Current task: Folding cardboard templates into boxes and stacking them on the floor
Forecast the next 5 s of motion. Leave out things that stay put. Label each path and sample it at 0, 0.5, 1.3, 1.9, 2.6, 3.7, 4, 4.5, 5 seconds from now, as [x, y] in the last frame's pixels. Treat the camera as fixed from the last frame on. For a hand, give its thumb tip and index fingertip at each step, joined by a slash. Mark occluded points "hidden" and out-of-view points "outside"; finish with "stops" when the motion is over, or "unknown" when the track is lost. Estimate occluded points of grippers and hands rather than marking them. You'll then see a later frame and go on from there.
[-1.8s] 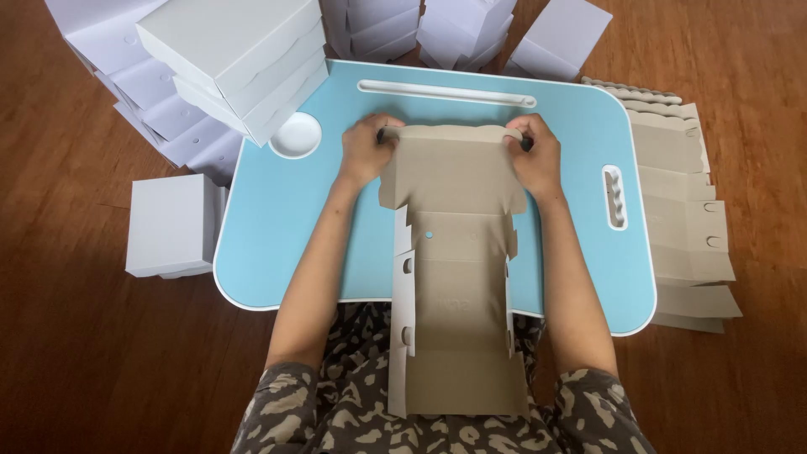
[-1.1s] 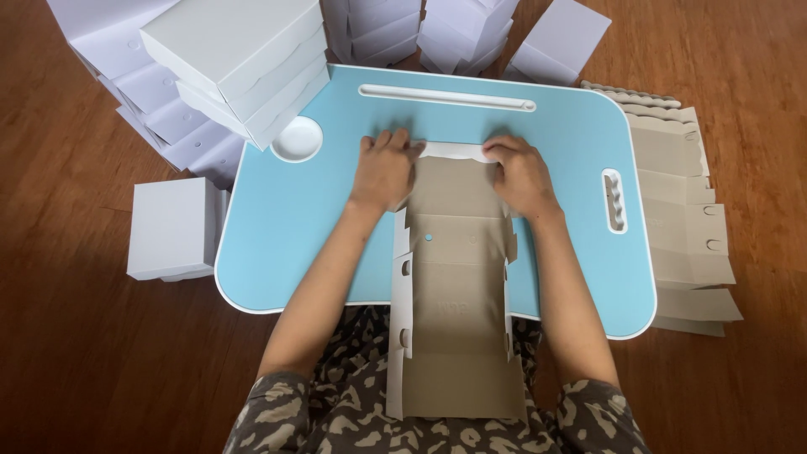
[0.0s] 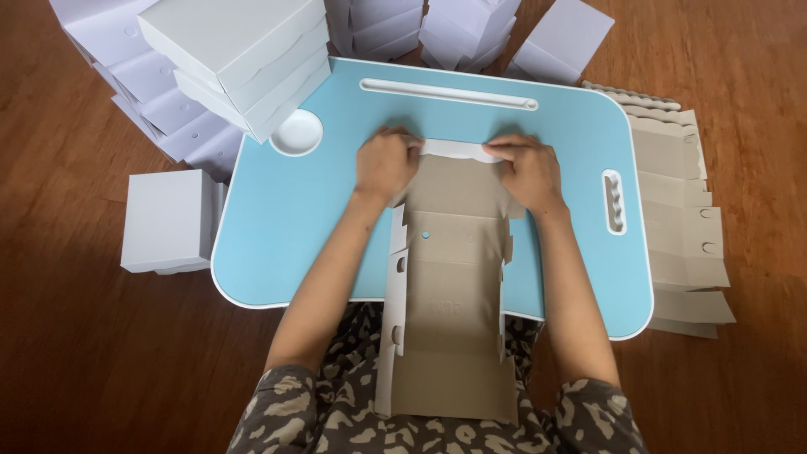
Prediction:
brown and white cardboard box template: [451, 266] [449, 268] [450, 261] [449, 257] [447, 289] [476, 301] [477, 260] [459, 217] [463, 208]
left hand: [417, 150]/[422, 148] [385, 145]/[387, 139] [417, 240]/[383, 175] [401, 273]/[379, 181] [437, 231]/[443, 247] [398, 257]/[400, 265] [406, 221]/[408, 223] [401, 169]/[405, 162] [392, 270]/[422, 260]
right hand: [511, 157]/[484, 150] [520, 156]/[506, 143] [435, 243]/[418, 182] [451, 264]/[448, 189] [446, 249]/[500, 250] [559, 291]/[551, 296] [566, 247]/[549, 227] [514, 185]/[510, 169] [498, 293]/[483, 270]

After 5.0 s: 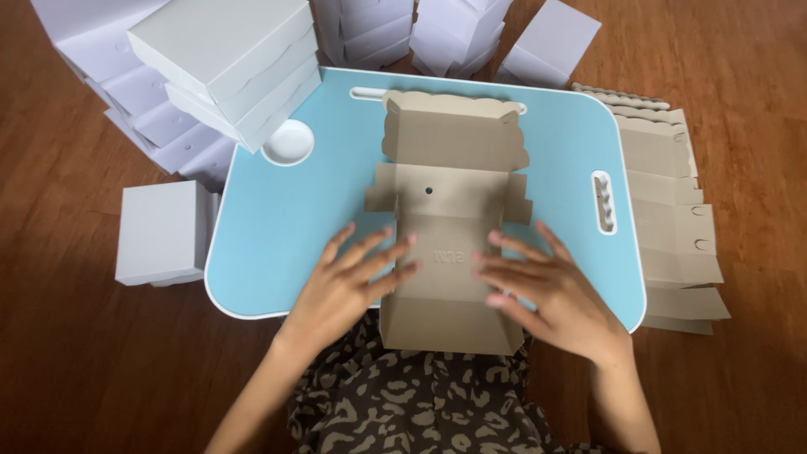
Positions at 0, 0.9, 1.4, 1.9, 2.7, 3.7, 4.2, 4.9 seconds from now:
brown and white cardboard box template: [451, 217] [448, 199] [447, 198] [443, 196] [447, 193] [430, 216] [439, 207] [438, 207]
left hand: [384, 280]/[413, 270] [358, 292]/[355, 281] [369, 259]/[365, 227] [422, 286]/[431, 250] [433, 251]/[423, 221] [374, 242]/[388, 227] [313, 223]/[324, 183] [432, 237]/[431, 202]
right hand: [488, 300]/[473, 277] [535, 305]/[525, 295] [514, 273]/[516, 249] [465, 291]/[460, 268] [448, 279]/[449, 239] [476, 243]/[497, 244] [438, 202]/[462, 194] [433, 226]/[431, 190]

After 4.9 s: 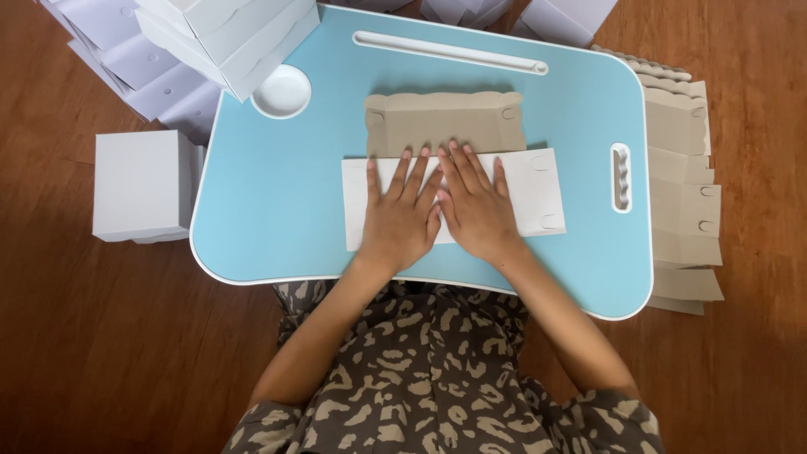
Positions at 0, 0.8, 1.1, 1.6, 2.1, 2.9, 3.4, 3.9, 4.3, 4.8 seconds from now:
brown and white cardboard box template: [449, 173] [453, 176] [473, 175] [509, 173] [496, 144] [500, 135] [497, 136] [509, 142] stops
left hand: [440, 206]/[441, 167] [371, 212]/[355, 147] [366, 193]/[358, 136] [349, 163]/[379, 145] [424, 203]/[453, 202] [392, 217]/[389, 212] [388, 193]/[381, 192] [417, 208]/[446, 201] [422, 221]/[453, 212] [421, 237]/[449, 204]
right hand: [442, 194]/[441, 153] [509, 200]/[557, 152] [543, 210]/[642, 163] [497, 279]/[494, 281] [440, 253]/[425, 224] [437, 202]/[430, 185] [450, 224]/[441, 225] [447, 232]/[443, 240] [452, 237]/[448, 248] [454, 234]/[449, 244]

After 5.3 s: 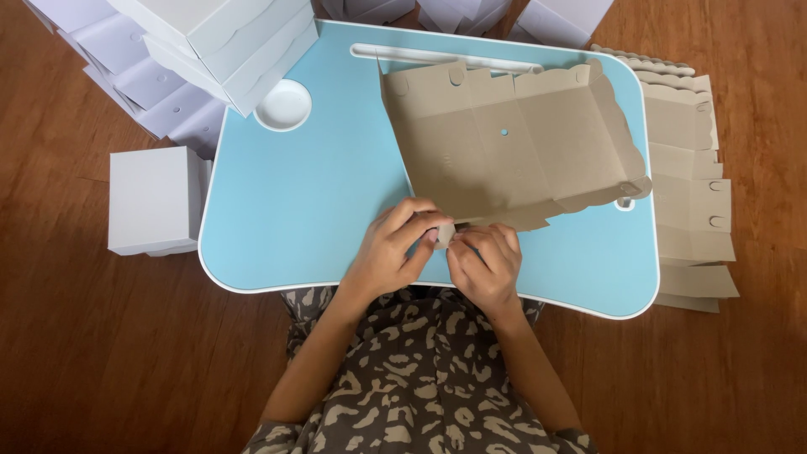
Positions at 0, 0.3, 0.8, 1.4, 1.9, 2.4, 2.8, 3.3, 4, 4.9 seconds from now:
brown and white cardboard box template: [507, 144] [508, 138] [495, 141] [494, 144] [486, 141] [500, 146] [473, 149] [465, 149] [457, 154] [394, 169]
left hand: [433, 227]/[450, 222] [449, 247]/[455, 230] [422, 220]/[426, 224] [436, 225]/[436, 227] [477, 206]/[484, 202] [506, 211]/[520, 211] [471, 211]/[488, 207] [472, 217]/[488, 219] [464, 236]/[479, 224] [433, 254]/[436, 211]
right hand: [456, 236]/[451, 248] [462, 233]/[457, 245] [543, 218]/[542, 207] [521, 223]/[514, 217] [495, 224]/[478, 219] [508, 218]/[510, 225] [503, 229]/[495, 239] [496, 226]/[493, 239] [480, 225]/[495, 214] [494, 227]/[502, 220]

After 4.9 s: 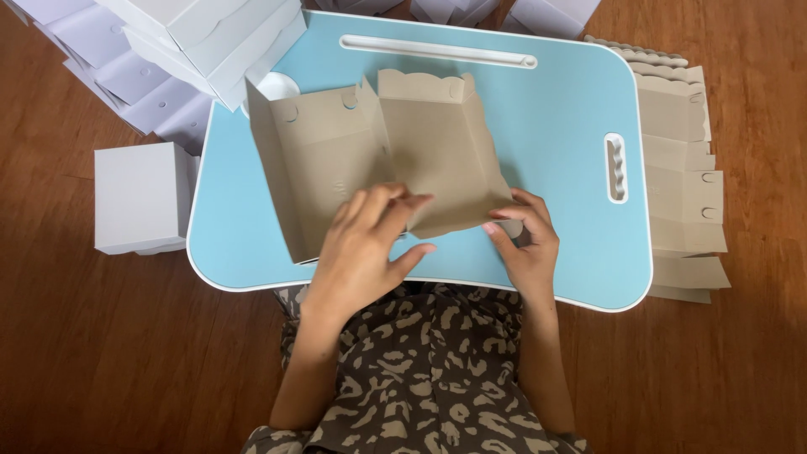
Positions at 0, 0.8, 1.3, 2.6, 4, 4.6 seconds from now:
brown and white cardboard box template: [385, 164] [380, 168] [366, 172] [366, 171] [379, 175] [473, 205]
left hand: [425, 250]/[427, 206] [420, 240]/[426, 252] [449, 229]/[447, 230] [456, 232]/[458, 237] [453, 250]/[475, 256] [415, 314]/[414, 330]
right hand: [487, 221]/[494, 214] [519, 218]/[513, 216] [484, 230]/[485, 226] [488, 237]/[480, 245] [480, 258]/[501, 234] [571, 235]/[567, 224]

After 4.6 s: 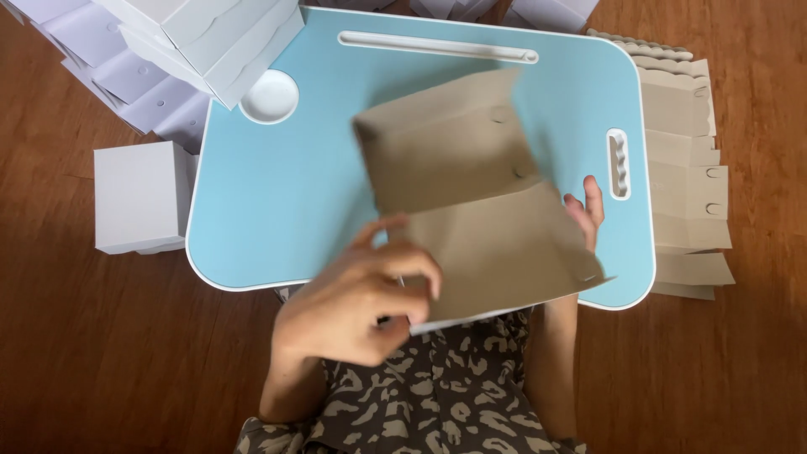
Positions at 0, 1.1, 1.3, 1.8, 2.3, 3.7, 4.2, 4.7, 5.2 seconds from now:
brown and white cardboard box template: [473, 202] [523, 149] [522, 147] [528, 148] [529, 143] [522, 141] [488, 159] [491, 156] [483, 149]
left hand: [414, 312]/[412, 328] [454, 245]/[455, 246] [447, 261]/[456, 243] [455, 241]/[448, 242] [480, 239]/[486, 234] [453, 235]/[458, 234] [391, 217]/[415, 179] [468, 229]/[460, 228] [424, 211]/[442, 212]
right hand: [572, 231]/[568, 221] [487, 244]/[480, 232] [489, 238]/[481, 230] [494, 234]/[480, 237] [492, 239]/[488, 247] [483, 240]/[519, 227] [624, 271]/[599, 259] [584, 268]/[577, 257] [610, 223]/[610, 231]

